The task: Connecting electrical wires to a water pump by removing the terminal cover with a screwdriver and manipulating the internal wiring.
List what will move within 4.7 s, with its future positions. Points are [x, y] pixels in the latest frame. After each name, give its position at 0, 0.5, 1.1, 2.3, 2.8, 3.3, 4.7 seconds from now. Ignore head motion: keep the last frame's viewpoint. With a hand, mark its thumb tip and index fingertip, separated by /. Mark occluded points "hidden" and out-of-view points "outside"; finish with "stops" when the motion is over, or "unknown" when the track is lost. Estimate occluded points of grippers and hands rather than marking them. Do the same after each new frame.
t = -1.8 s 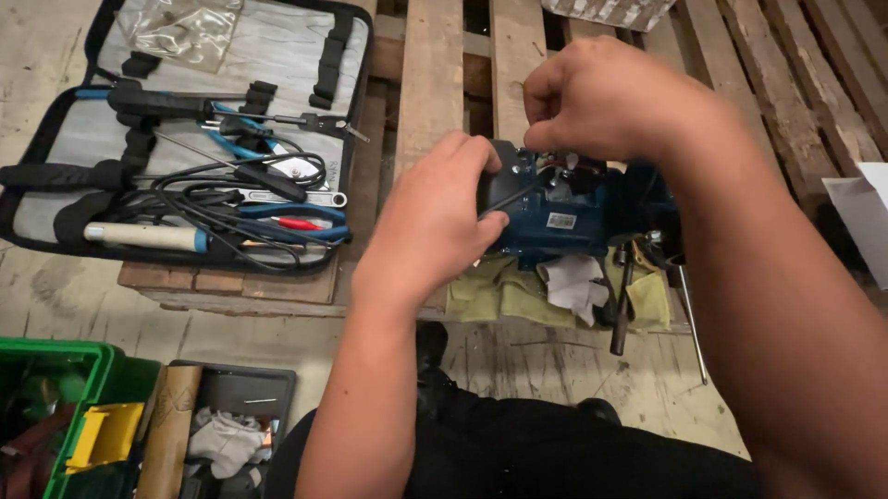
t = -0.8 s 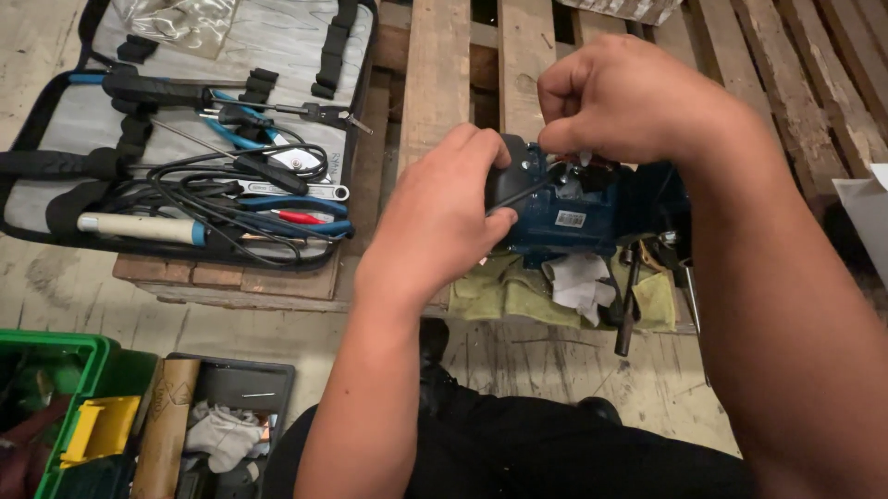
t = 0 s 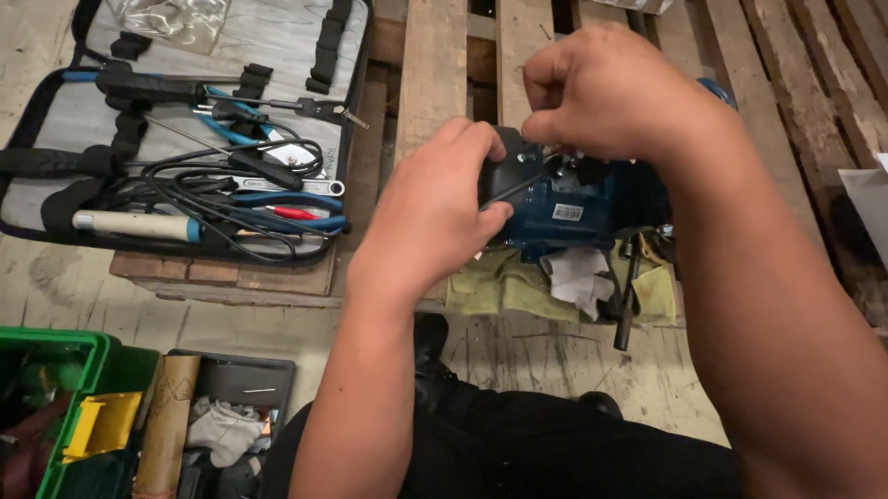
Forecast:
black Panasonic terminal cover: hidden hidden hidden [788, 224] [788, 224] [788, 224] [732, 222]
thin silver metal pin: hidden hidden hidden [635, 285] [640, 283] [626, 286] [657, 282]
black power cable: [516, 189] [516, 188] [524, 184] [558, 194] [558, 192] [528, 252] [528, 252]
left hand: [503, 207]/[496, 166] [505, 207]/[495, 166] [515, 211]/[503, 171] [553, 223]/[556, 184] [558, 221]/[550, 183] [695, 295]/[697, 288] [561, 174]/[575, 150]
right hand: [543, 128]/[560, 123] [541, 138]/[565, 133] [674, 172]/[683, 177] [724, 300]/[716, 300] [727, 296]/[722, 299] [688, 299]/[680, 299] [705, 256]/[733, 207]

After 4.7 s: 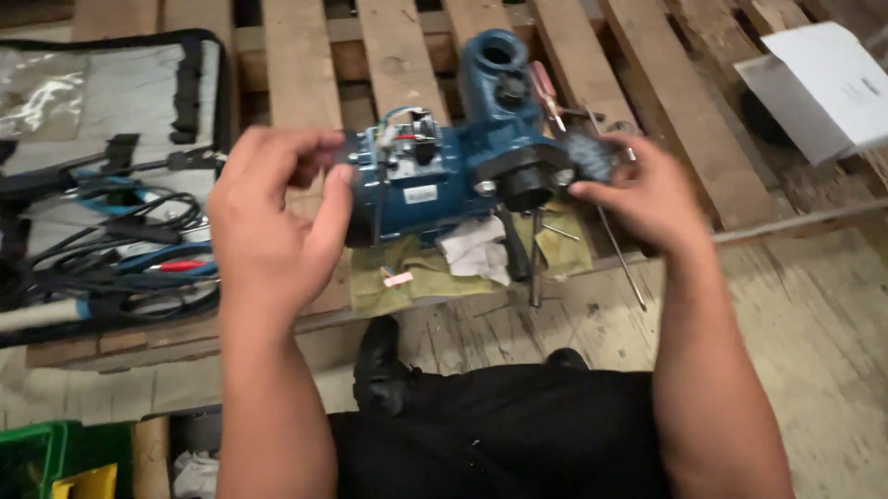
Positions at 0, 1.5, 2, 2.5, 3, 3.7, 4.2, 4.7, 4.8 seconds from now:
black Panasonic terminal cover: [588, 157] [406, 112] stops
left hand: [336, 170]/[340, 144] [373, 175]/[347, 84] [380, 178]/[361, 110] [383, 181]/[363, 116] [380, 182]/[357, 112] [535, 294]/[519, 261] [527, 274]/[517, 264] [397, 182]/[391, 173] [386, 176]/[379, 170]
right hand: [577, 196]/[597, 139] [434, 154]/[426, 63] [427, 164]/[438, 98] [422, 149]/[428, 81] [560, 78]/[499, 72] [526, 241]/[503, 216] [540, 240]/[494, 212] [568, 240]/[565, 233] [508, 280]/[524, 257]

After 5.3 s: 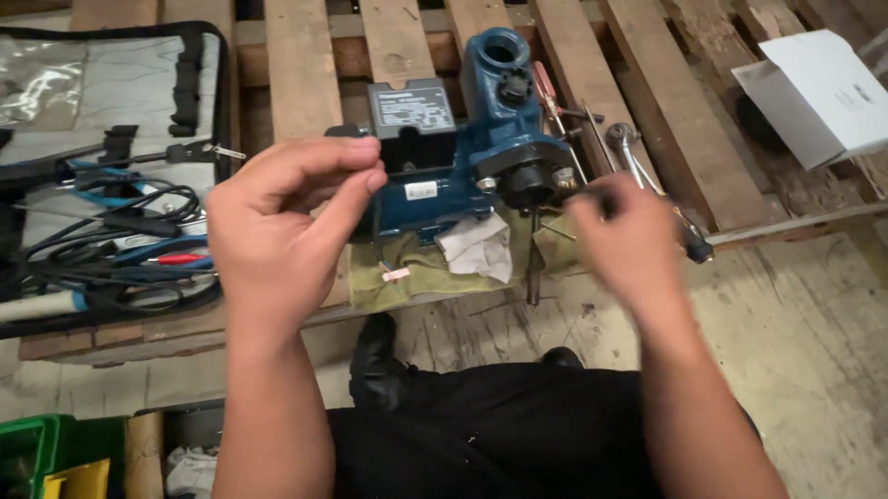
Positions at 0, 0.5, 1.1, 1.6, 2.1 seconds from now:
long black-handled screwdriver: [599, 202] [749, 95] [631, 56] [621, 51] [595, 48]
small silver screw: hidden [409, 173] [393, 166] [392, 163] [383, 152]
left hand: [379, 174]/[369, 153] [413, 188]/[398, 166] [405, 183]/[376, 147] [407, 180]/[378, 145] [396, 159]/[373, 130]
right hand: [578, 203]/[577, 194] [836, 114]/[825, 136] outside outside/[747, 7] outside

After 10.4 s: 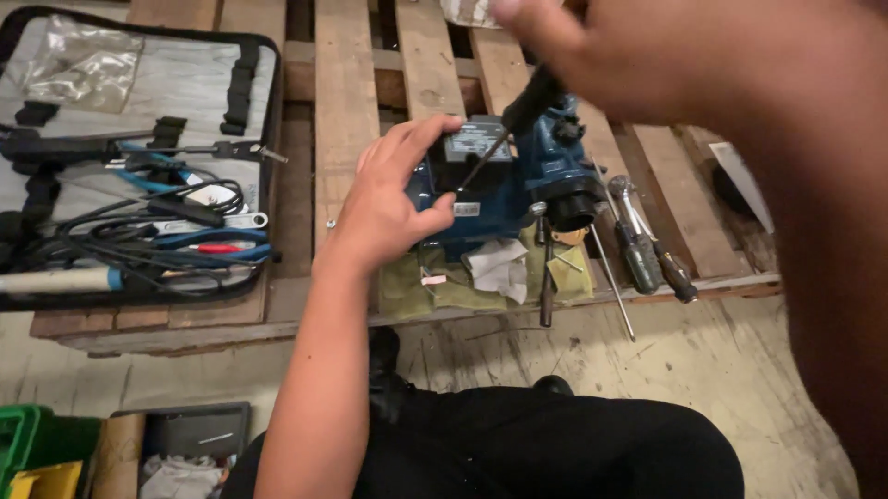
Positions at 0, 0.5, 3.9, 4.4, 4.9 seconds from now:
left hand: [444, 203]/[459, 129] [442, 201]/[457, 126] [444, 202]/[455, 125] [445, 200]/[455, 125] [449, 179]/[425, 86]

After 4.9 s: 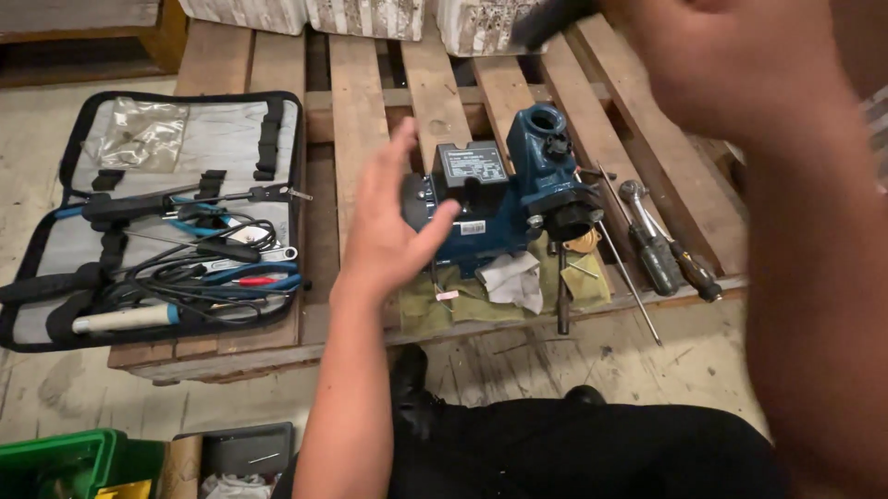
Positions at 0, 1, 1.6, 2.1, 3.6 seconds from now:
long black-handled screwdriver: [484, 143] [466, 160] [561, 126] [574, 166] [563, 93]
small silver screw: hidden [498, 225] [443, 203] [423, 194] [440, 156]
left hand: [448, 204]/[419, 127] [496, 233]/[493, 218] [445, 210]/[436, 205] [436, 196]/[415, 193] [451, 159]/[446, 142]

